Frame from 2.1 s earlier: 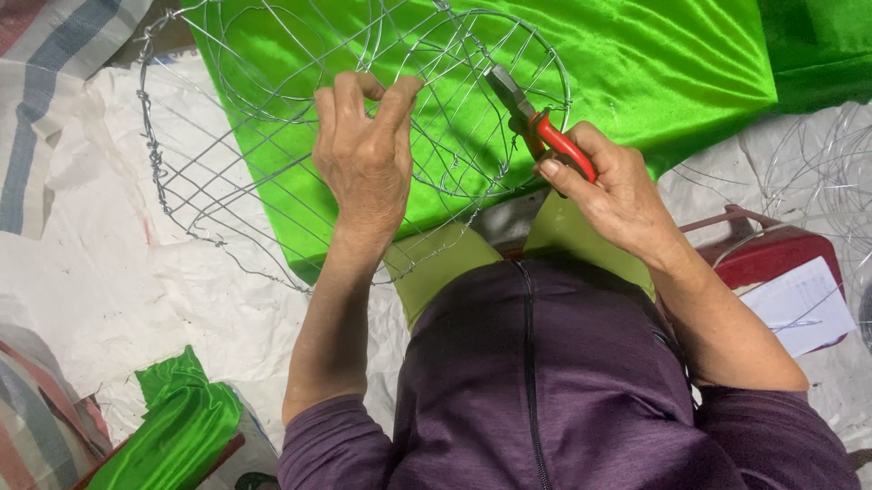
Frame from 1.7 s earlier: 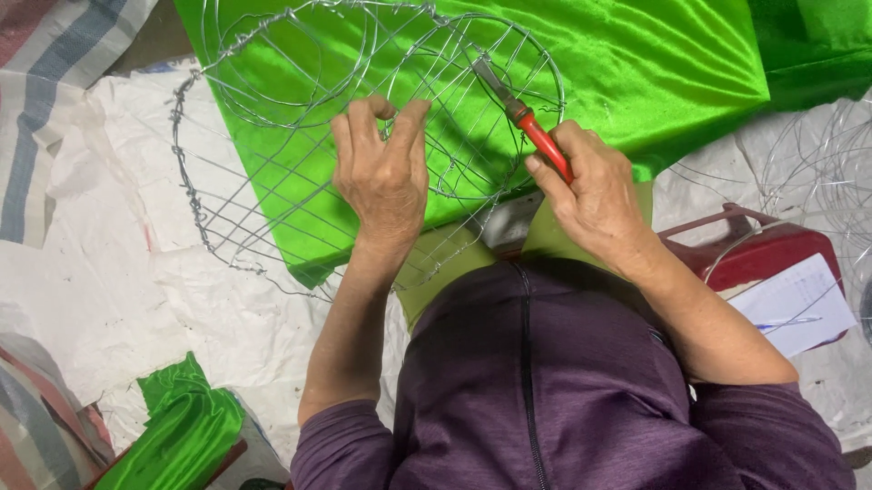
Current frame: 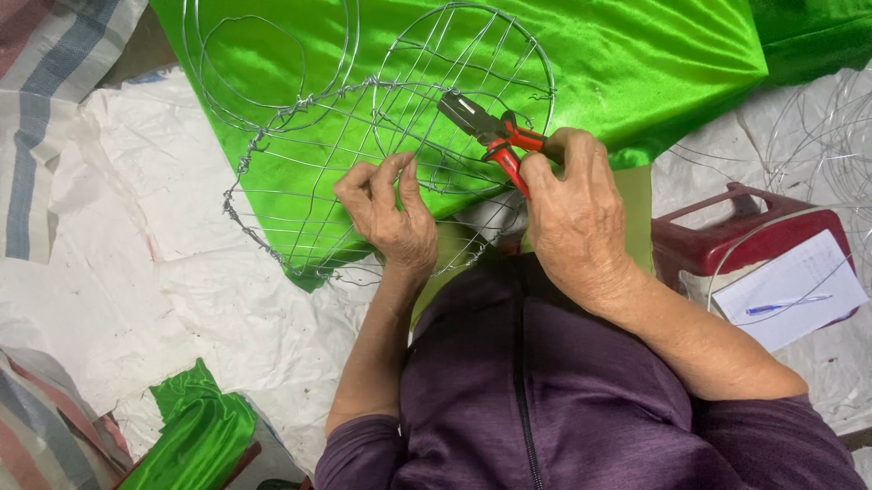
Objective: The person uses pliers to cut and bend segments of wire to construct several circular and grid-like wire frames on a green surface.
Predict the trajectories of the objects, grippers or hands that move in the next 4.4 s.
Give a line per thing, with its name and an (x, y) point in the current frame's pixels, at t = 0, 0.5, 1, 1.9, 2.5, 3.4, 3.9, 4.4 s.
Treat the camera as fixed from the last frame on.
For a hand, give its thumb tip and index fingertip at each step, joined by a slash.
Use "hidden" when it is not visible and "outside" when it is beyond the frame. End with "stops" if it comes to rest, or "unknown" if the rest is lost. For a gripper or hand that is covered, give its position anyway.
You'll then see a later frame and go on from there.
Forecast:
red-handled pliers: (500, 136) (505, 139) (505, 140) (514, 125) (510, 136) (576, 16) stops
large oval wire mesh frame: (368, 181) (382, 192) (387, 191) (394, 188) (354, 180) (387, 124) (389, 116) (385, 114)
left hand: (407, 159)/(410, 154) (425, 170)/(428, 168) (422, 169)/(425, 164) (436, 149)/(438, 150) (388, 130)/(394, 132) (388, 85)/(398, 72) (400, 66)/(408, 58) (399, 76)/(452, 45)
right hand: (539, 173)/(539, 179) (540, 182)/(541, 177) (541, 186)/(540, 176) (539, 163)/(543, 146) (520, 178)/(521, 150) (485, 48)/(505, 31) (484, 31)/(475, 35) (493, 22)/(483, 28)

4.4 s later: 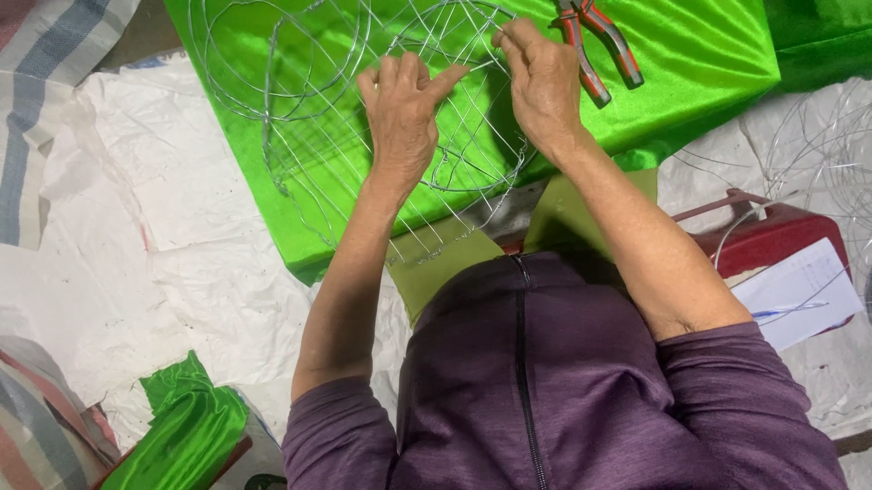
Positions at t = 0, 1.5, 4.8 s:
large oval wire mesh frame: (395, 122) (400, 138) (71, 182)
left hand: (410, 84)/(465, 56) (296, 192)/(294, 196) outside
right hand: (508, 35)/(497, 40) (515, 66)/(495, 56) outside

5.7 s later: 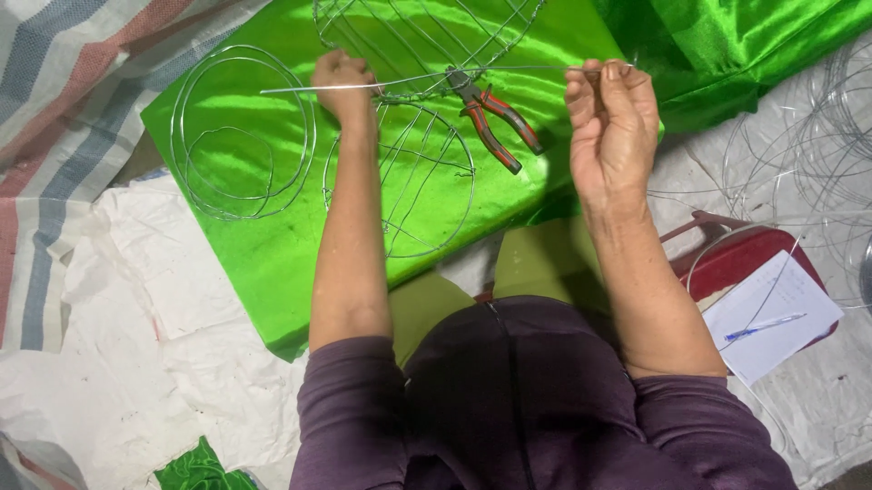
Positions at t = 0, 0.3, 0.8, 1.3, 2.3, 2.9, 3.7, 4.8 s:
red-handled pliers: (488, 114) (488, 114) hidden hidden (499, 126) (462, 127) (435, 252) (433, 292)
large oval wire mesh frame: (425, 24) (406, 84) (406, 84) (406, 84) (406, 84) (406, 84) hidden hidden
length of wire with hooked end: (443, 75) (401, 116) (301, 231) (274, 256) (263, 216) (322, 232) (342, 235) (253, 329)
left hand: (348, 60)/(341, 48) (367, 133)/(333, 89) (252, 242)/(267, 220) (236, 258)/(249, 235) (184, 239)/(183, 205) (276, 265)/(300, 241) (335, 229)/(347, 220) (342, 251)/(354, 251)
right hand: (606, 70)/(610, 65) (537, 88)/(543, 86) (441, 162)/(440, 168) (438, 178)/(433, 190) (507, 151)/(507, 118) (428, 189)/(431, 162) (442, 286)/(442, 305) (444, 324)/(446, 342)

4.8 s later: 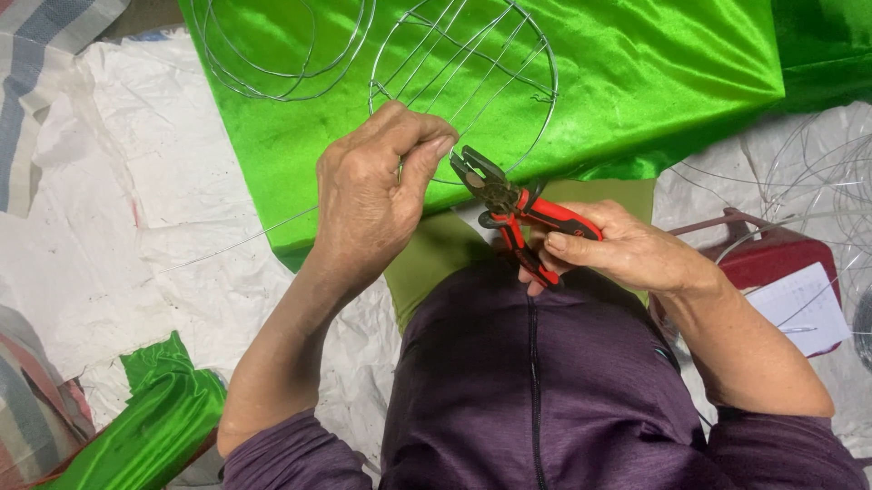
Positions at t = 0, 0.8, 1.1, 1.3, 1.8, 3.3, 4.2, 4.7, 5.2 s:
red-handled pliers: (518, 212) (522, 215) (526, 228) (529, 228) (543, 205) (516, 153) (528, 140) stops
length of wire with hooked end: (324, 204) (339, 197) (354, 197) (368, 195) (328, 193) (364, 217) (361, 196) (329, 197) (334, 193)
left hand: (447, 134)/(457, 139) (455, 147)/(461, 152) (462, 161)/(467, 169) (460, 160)/(478, 160) (426, 124)/(433, 117) (457, 111)/(461, 109) (447, 101)/(449, 110) (470, 109)/(467, 124) (473, 112)/(465, 127)
right hand: (531, 248)/(523, 269) (543, 249)/(500, 244) (546, 262)/(520, 270) (546, 263)/(516, 269) (562, 245)/(518, 224) (519, 193)/(514, 137) (534, 176)/(535, 111) (552, 173)/(546, 110) (563, 170)/(551, 114)

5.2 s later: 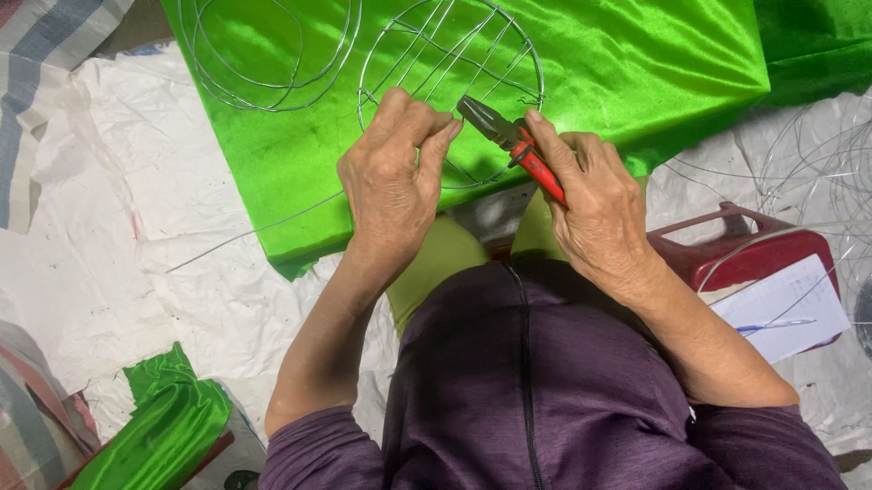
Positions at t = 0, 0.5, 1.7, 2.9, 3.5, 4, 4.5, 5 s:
red-handled pliers: (519, 147) (518, 145) (520, 153) (512, 170) (504, 178) stops
length of wire with hooked end: (320, 203) (311, 225) (312, 232) (335, 216) (335, 208) (336, 207) (345, 205) (373, 195)
left hand: (456, 119)/(449, 134) (435, 112)/(448, 123) (453, 128)/(450, 142) (441, 148)/(432, 142) (446, 165)/(440, 155) (441, 160)/(438, 164) (443, 159)/(444, 174) (426, 159)/(440, 162)
right hand: (550, 172)/(535, 117) (547, 173)/(536, 114) (548, 182)/(529, 127) (522, 212)/(510, 148) (520, 221)/(497, 165) (523, 213)/(494, 166) (528, 197)/(498, 152) (520, 209)/(494, 156)

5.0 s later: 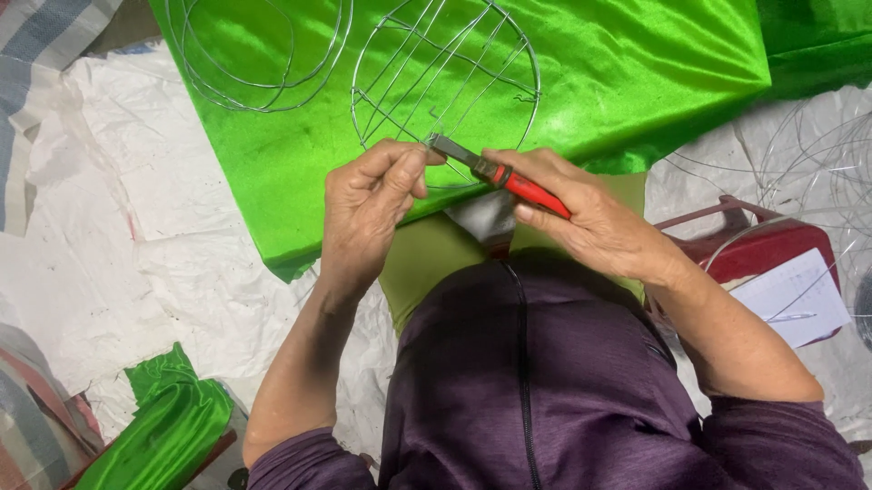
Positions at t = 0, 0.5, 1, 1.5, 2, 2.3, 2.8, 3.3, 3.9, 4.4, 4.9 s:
red-handled pliers: (497, 174) (500, 153) (495, 149) (498, 163) (507, 191) (504, 191) (508, 190) (518, 199) (520, 195) (524, 189) (517, 183)
length of wire with hooked end: (368, 197) (375, 185) (398, 278) (400, 286) (398, 255) (392, 249) (385, 283) (421, 307) (395, 328) (419, 318) (422, 306)
left hand: (421, 160)/(435, 162) (417, 135)/(420, 134) (435, 148)/(443, 155) (440, 153)/(454, 161) (432, 192)/(445, 196) (436, 179)/(450, 181) (435, 180)/(448, 192) (449, 188)/(460, 200) (445, 193)/(462, 199) (454, 188)/(465, 195) (436, 173)/(454, 168)
right hand: (518, 209)/(491, 155) (516, 193)/(504, 132) (530, 183)/(501, 126) (514, 185)/(498, 138) (531, 221)/(500, 171) (527, 223)/(495, 167) (532, 223)/(501, 168) (536, 219)/(510, 174) (546, 219)/(511, 173) (549, 200)/(520, 164) (527, 216)/(510, 161)

